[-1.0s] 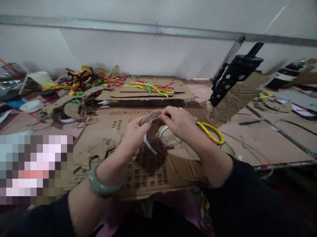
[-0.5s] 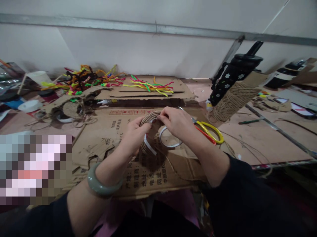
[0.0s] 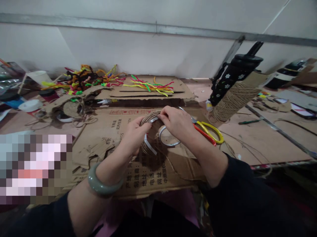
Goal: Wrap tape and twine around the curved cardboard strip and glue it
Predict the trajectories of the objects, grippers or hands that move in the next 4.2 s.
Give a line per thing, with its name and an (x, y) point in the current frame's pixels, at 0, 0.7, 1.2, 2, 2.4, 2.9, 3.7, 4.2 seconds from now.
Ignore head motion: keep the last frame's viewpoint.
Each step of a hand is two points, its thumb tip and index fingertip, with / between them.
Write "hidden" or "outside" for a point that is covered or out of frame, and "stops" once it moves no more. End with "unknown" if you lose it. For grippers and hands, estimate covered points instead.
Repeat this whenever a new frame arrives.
curved twine-covered cardboard strip: (148, 128) (147, 128) (150, 122) (150, 119) (150, 118) (150, 118) (153, 113) (155, 112)
thin white tape roll: (170, 135) (175, 141) (178, 138) (178, 137) (178, 137) (177, 138) (180, 135) (182, 133)
left hand: (155, 125)/(155, 122) (155, 126)/(155, 124) (154, 119)/(153, 121) (153, 121)/(150, 124) (153, 121)/(150, 122) (149, 122)/(148, 124) (151, 122)/(151, 122) (150, 122)/(149, 120)
right hand: (161, 115)/(163, 117) (160, 116)/(158, 116) (164, 112)/(163, 112) (165, 111)/(164, 111) (164, 111)/(164, 111) (164, 112)/(163, 112) (167, 107)/(167, 108) (171, 105)/(170, 106)

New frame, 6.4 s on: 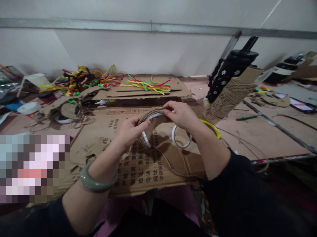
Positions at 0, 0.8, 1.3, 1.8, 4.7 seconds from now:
curved twine-covered cardboard strip: (149, 118) (140, 125) (140, 123) (143, 124) (145, 143)
thin white tape roll: (182, 135) (169, 132) (171, 133) (172, 133) (173, 142)
left hand: (153, 122)/(150, 125) (147, 117)/(145, 116) (148, 118)/(147, 118) unknown
right hand: (162, 110)/(161, 111) (157, 113)/(155, 115) (159, 113)/(159, 117) (159, 112)/(160, 110) (154, 115)/(156, 118)

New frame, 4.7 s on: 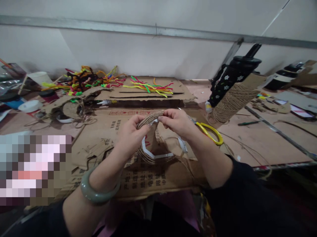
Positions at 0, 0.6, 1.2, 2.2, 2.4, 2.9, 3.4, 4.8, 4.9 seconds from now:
curved twine-covered cardboard strip: (148, 146) (148, 150) (150, 153) (152, 153) (152, 153) (153, 157) (155, 160) (153, 148) (154, 148)
thin white tape roll: (176, 146) (178, 146) (176, 144) (173, 141) (174, 141) (175, 143) (175, 144) (172, 134) (172, 134)
red and yellow handled scissors: (203, 130) (203, 130) (203, 130) (203, 130) (203, 130) (203, 130) (203, 130) (214, 134) (203, 143)
left hand: (153, 125)/(149, 122) (155, 127)/(151, 130) (155, 126)/(151, 129) (154, 125)/(150, 128) (156, 123)/(151, 128) (158, 126)/(154, 131) (159, 127)/(156, 132) (149, 122)/(146, 123) (149, 121)/(146, 122)
right hand: (157, 117)/(159, 121) (155, 124)/(157, 128) (157, 124)/(158, 127) (155, 121)/(155, 123) (154, 121)/(155, 123) (153, 121)/(155, 125) (151, 118)/(157, 127) (202, 139)/(201, 122) (196, 147)/(191, 130)

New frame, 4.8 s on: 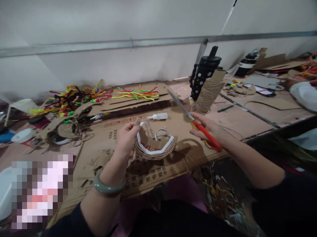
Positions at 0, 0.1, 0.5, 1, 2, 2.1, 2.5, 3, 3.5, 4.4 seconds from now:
curved twine-covered cardboard strip: (151, 147) (151, 147) (149, 145) (149, 146) (150, 148) (150, 148) (150, 147) (149, 148) (149, 148) (155, 153)
red and yellow handled scissors: (197, 124) (190, 133) (183, 137) (181, 136) (179, 135) (179, 134) (188, 124) (187, 121) (186, 120) (187, 118)
left hand: (142, 126)/(140, 127) (142, 126)/(139, 127) (140, 123)/(137, 125) (142, 124)/(140, 125) (143, 124)/(141, 126) (143, 124)/(140, 126) (143, 123)/(139, 125) (142, 124)/(138, 126) (142, 123)/(139, 125) (150, 126)/(147, 130)
right hand: (189, 130)/(186, 116) (185, 138)/(179, 125) (176, 146)/(172, 132) (175, 144)/(170, 131) (174, 143)/(169, 132) (174, 143)/(170, 131) (181, 129)/(178, 122) unknown

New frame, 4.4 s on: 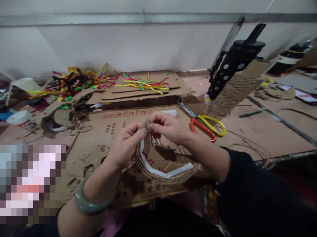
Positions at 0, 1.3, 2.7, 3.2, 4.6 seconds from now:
curved twine-covered cardboard strip: (154, 166) (148, 138) (143, 122) (141, 120) (139, 121)
left hand: (152, 129)/(148, 132) (129, 114)/(127, 117) (134, 119)/(132, 118) (142, 122)/(138, 120) (145, 124)/(141, 121)
right hand: (145, 128)/(151, 128) (167, 100)/(154, 117) (155, 112)/(159, 118) (154, 113)/(157, 117) (161, 108)/(163, 109)

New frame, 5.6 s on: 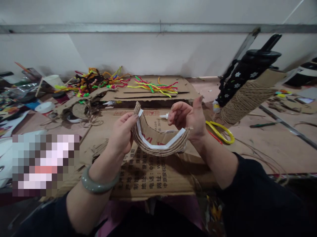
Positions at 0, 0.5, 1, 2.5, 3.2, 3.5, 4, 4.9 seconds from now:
curved twine-covered cardboard strip: (156, 143) (152, 164) (149, 162) (157, 171) stops
left hand: (142, 116)/(139, 118) (160, 129)/(154, 131) (160, 129)/(157, 130) (157, 133)/(162, 134) (157, 133)/(161, 134) (157, 132)/(162, 133) (157, 133)/(161, 136) (158, 132)/(162, 133)
right hand: (199, 92)/(172, 111) (159, 121)/(157, 121) (156, 128)/(154, 121) (159, 125)/(158, 125) stops

